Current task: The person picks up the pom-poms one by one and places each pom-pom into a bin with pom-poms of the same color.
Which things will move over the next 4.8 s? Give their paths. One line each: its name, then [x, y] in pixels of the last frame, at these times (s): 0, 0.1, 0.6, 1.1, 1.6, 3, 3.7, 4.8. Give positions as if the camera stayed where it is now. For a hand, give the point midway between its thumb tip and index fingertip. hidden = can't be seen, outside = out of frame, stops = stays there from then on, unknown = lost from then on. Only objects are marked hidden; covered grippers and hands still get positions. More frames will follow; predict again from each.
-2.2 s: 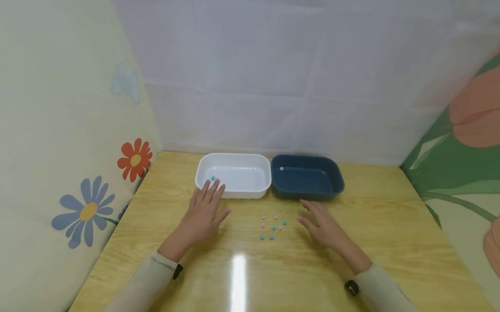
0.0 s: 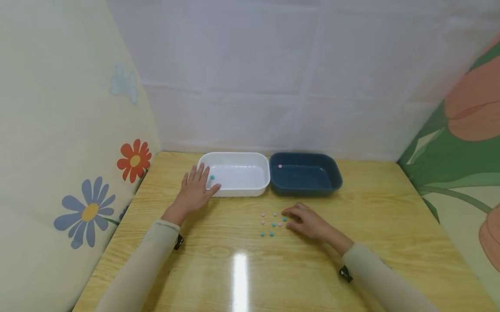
small blue pom-pom: [284, 220] [284, 220] [284, 220] [284, 220] [284, 220] [284, 214] [281, 204] [269, 189]
right hand: [276, 220] [276, 220] [276, 219] [276, 219] [276, 220] [276, 214] [272, 204] [260, 189]

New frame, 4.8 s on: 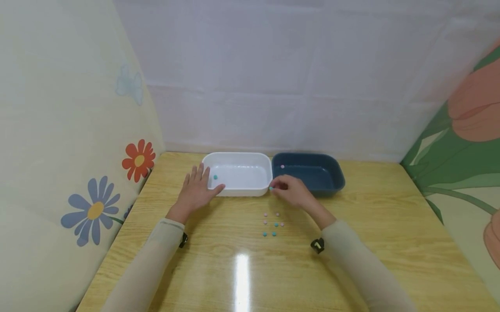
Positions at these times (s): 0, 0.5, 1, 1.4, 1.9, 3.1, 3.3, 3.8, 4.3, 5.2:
small blue pom-pom: [271, 189] [264, 181] [258, 177] [251, 173] [247, 172] hidden hidden hidden [261, 172] [261, 172]
right hand: [262, 189] [255, 182] [248, 177] [242, 174] [238, 172] [236, 169] [236, 169] [238, 166] [247, 161] [255, 175]

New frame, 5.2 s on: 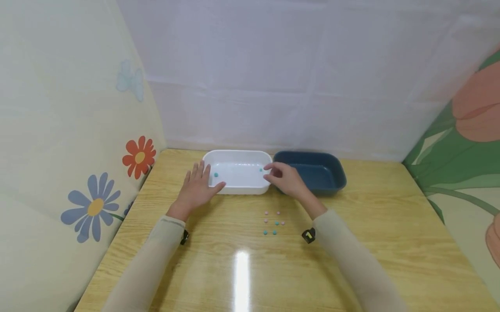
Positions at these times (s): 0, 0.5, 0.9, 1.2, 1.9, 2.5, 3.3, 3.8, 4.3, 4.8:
small blue pom-pom: [275, 232] [275, 232] [275, 232] [275, 232] [275, 232] [275, 232] [276, 234] [276, 235] [276, 225] [275, 212]
right hand: [256, 173] [261, 187] [268, 200] [269, 213] [268, 231] [266, 234] [267, 236] [266, 237] [266, 226] [265, 213]

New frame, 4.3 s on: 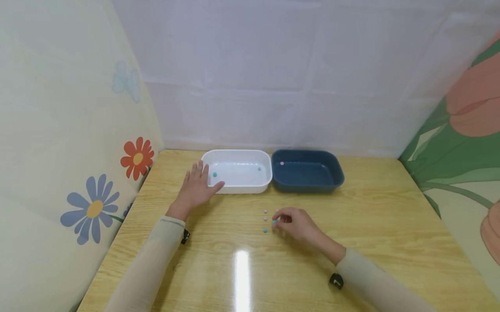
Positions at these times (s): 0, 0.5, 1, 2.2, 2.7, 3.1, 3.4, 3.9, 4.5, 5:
small blue pom-pom: [275, 223] [274, 210] [270, 199] [259, 182] [256, 177] [253, 172] [252, 170] hidden hidden [245, 166]
right hand: [265, 224] [264, 212] [260, 200] [249, 183] [246, 176] [244, 172] [243, 170] [241, 168] [240, 163] [245, 158]

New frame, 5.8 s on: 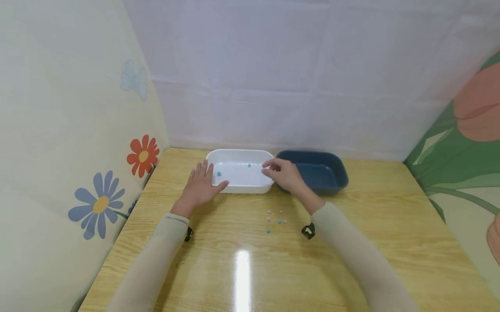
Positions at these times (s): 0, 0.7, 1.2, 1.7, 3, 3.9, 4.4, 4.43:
right hand: [254, 169] [260, 195] [260, 211] [260, 223] [259, 231] [260, 235] [262, 227] [262, 227]

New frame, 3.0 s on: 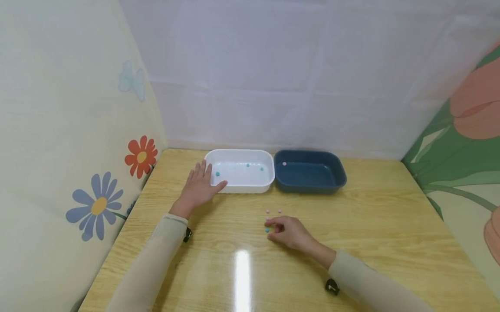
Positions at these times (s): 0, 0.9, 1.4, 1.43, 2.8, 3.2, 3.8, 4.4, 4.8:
small blue pom-pom: [267, 231] [268, 233] [270, 226] [270, 225] [262, 196] [259, 188] [255, 179] [255, 169] [251, 170]
right hand: [258, 231] [259, 235] [261, 227] [261, 226] [253, 197] [250, 189] [246, 178] [246, 170] [244, 165]

